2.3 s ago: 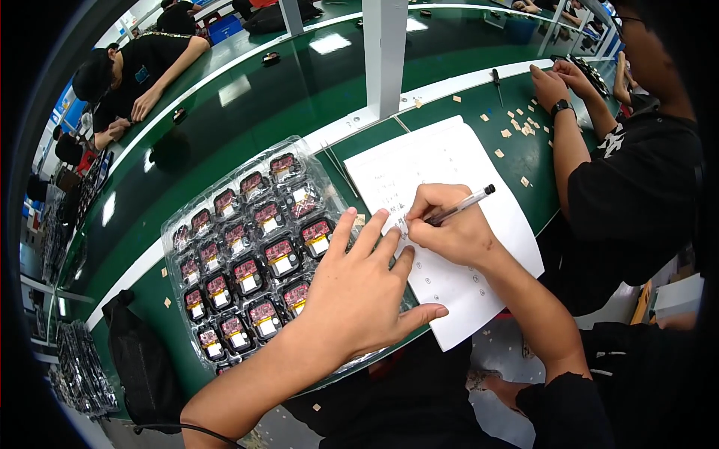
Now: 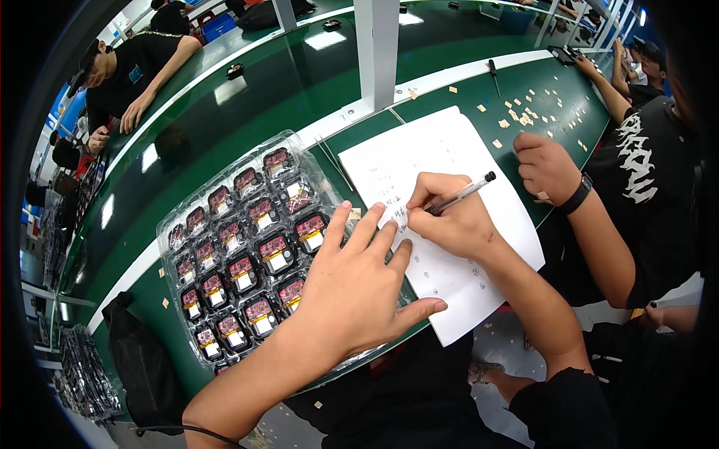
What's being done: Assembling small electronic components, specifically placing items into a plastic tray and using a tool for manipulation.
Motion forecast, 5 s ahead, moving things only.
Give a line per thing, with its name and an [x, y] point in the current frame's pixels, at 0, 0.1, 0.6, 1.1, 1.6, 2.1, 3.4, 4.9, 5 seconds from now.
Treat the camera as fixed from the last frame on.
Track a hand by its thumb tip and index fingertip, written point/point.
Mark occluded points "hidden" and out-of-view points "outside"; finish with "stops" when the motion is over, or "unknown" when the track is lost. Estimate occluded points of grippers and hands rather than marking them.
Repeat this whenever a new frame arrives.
right hand: [412, 217]/[416, 213] [412, 216]/[416, 213] [414, 213]/[418, 211] [414, 213]/[419, 212] [416, 212]/[419, 210] [415, 211]/[419, 210] [417, 210]/[425, 210] [432, 325]/[438, 317] [429, 324]/[435, 316]

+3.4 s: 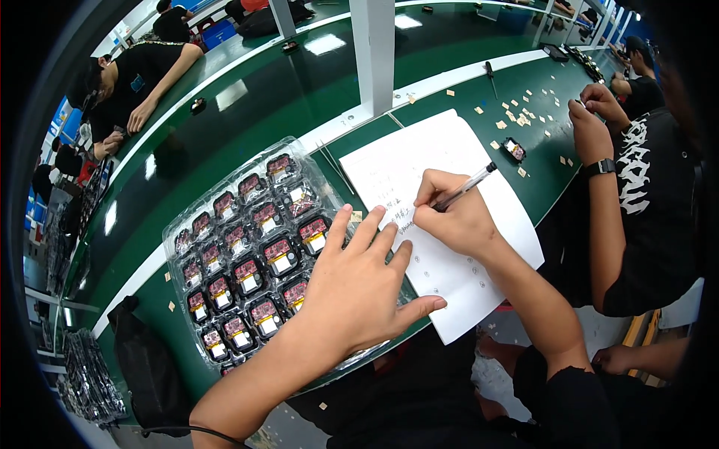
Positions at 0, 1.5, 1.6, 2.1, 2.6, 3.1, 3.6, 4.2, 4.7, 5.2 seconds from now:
metal tweezers: [338, 168] [338, 168] [338, 168] [338, 168] [336, 159] [437, 165] [512, 154] [446, 205] [299, 184] [290, 214]
black smartwatch module with red board: [513, 149] [513, 149] [513, 149] [513, 149] [513, 149] [513, 149] [504, 150] [430, 206] [304, 193] [302, 195]
left hand: [438, 301]/[401, 243] [185, 363]/[192, 339] [185, 364]/[193, 341] [187, 362]/[196, 340] [185, 360]/[196, 340] [186, 358]/[198, 338] [184, 367]/[190, 345] [185, 369]/[194, 350] [203, 367]/[201, 341] [226, 367]/[207, 342]
right hand: [416, 212]/[424, 212] [433, 323]/[438, 315] [429, 323]/[435, 315] [418, 317]/[418, 315] [342, 169]/[348, 156] [448, 171]/[448, 149] [504, 159]/[519, 151] [428, 231]/[435, 190] [303, 208]/[315, 176] [300, 221]/[322, 205]

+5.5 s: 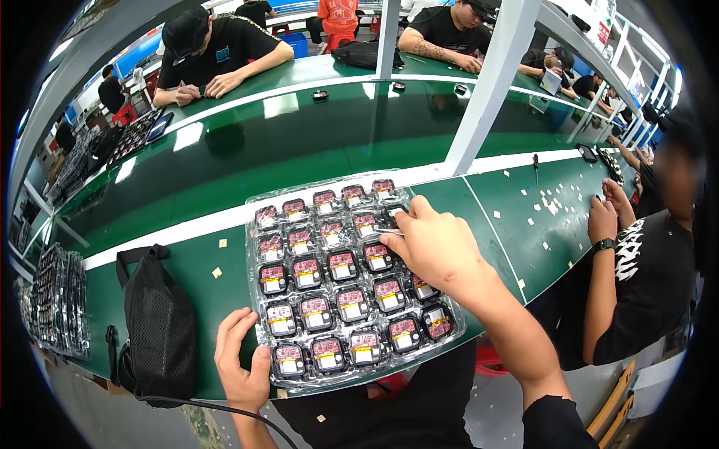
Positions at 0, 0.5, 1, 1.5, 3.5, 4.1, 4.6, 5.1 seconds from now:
metal tweezers: [391, 231] [395, 233] [390, 230] [395, 234] [478, 235] [505, 307] [457, 428] [412, 381]
black smartwatch module with red board: hidden hidden hidden hidden [479, 266] [469, 299] [415, 404] [383, 401]
left hand: [269, 347]/[252, 319] [279, 346]/[266, 318] [267, 349]/[251, 320] [258, 347]/[244, 319] [257, 351]/[248, 317] [345, 440]/[303, 390] [404, 425]/[424, 389] [391, 426]/[378, 371]
right hand: [388, 238]/[404, 228] [404, 240]/[408, 221] [399, 238]/[407, 232] [392, 240]/[393, 227] [485, 238]/[483, 237] [456, 323]/[475, 271] [419, 420]/[414, 419] [408, 403]/[402, 366]

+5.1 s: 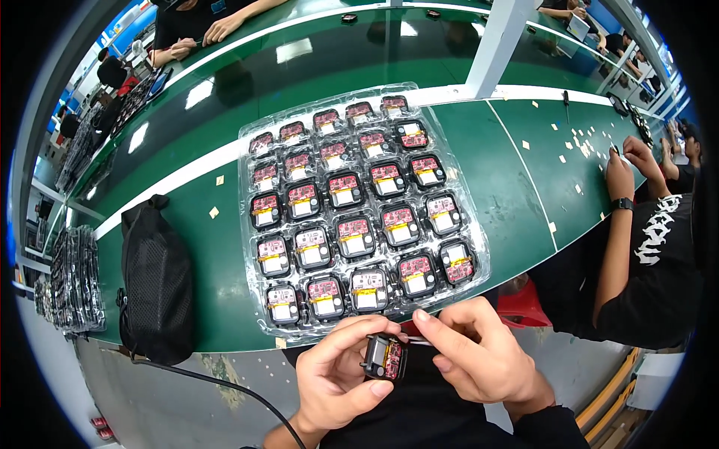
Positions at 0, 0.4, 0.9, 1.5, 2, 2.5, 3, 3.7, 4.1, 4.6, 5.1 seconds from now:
metal tweezers: [419, 340] [412, 339] [408, 338] [411, 341] [412, 337] [409, 335] [404, 335] [477, 218] [389, 121] [386, 140] [499, 190]
black smartwatch module with red board: [385, 358] [390, 354] [385, 349] [394, 354] [393, 352] [392, 350] [391, 349] [431, 225] [374, 138] stops
right hand: [418, 360]/[412, 314] [423, 346]/[421, 331] [430, 340]/[422, 328] [421, 347]/[421, 332] [423, 337]/[423, 329] [425, 335]/[420, 326] [422, 338]/[414, 326] [447, 226]/[443, 200] [385, 129]/[388, 119] [393, 144]/[387, 139] [494, 192]/[497, 178]

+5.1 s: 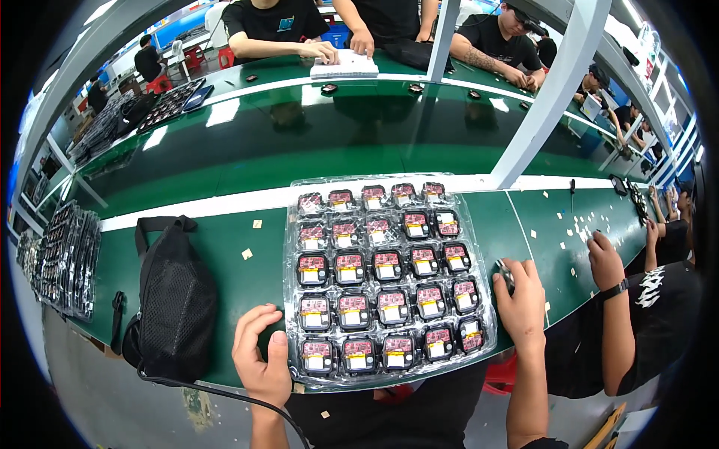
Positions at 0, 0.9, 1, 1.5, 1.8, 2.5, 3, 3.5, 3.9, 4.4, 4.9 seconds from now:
metal tweezers: [506, 274] [517, 286] [532, 279] [532, 295] [513, 368] [447, 398] [426, 390] stops
black smartwatch module with red board: hidden [544, 266] [544, 268] [528, 282] [484, 341] [415, 408] stops
left hand: [280, 332]/[276, 316] [290, 378]/[269, 336] [308, 400]/[275, 348] [383, 444]/[366, 427] outside/[407, 431] [411, 435]/[396, 381] [419, 431]/[402, 378] stops
right hand: [501, 276]/[506, 263] [513, 281]/[521, 264] [532, 276]/[545, 263] [526, 291]/[535, 280] [465, 365]/[505, 332] [428, 405]/[446, 387] [434, 390]/[436, 380] stops

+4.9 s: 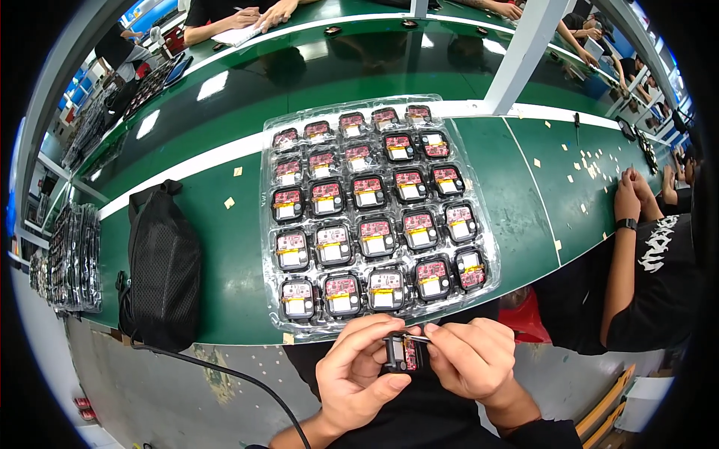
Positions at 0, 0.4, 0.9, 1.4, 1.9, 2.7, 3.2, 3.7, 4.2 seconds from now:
metal tweezers: [419, 338] [416, 343] [412, 340] [416, 336] [417, 339] [416, 340] [436, 344] [462, 193] [364, 147]
black smartwatch module with red board: [404, 352] [401, 353] [396, 355] [403, 350] [405, 352] [404, 354] [396, 353] [423, 207] [358, 155]
right hand: [432, 340]/[430, 326] [426, 345]/[424, 331] [423, 344]/[424, 333] [424, 338]/[428, 327] [427, 342]/[428, 331] [427, 342]/[426, 332] [429, 359]/[427, 340] [438, 214]/[443, 183] [372, 155]/[375, 145]

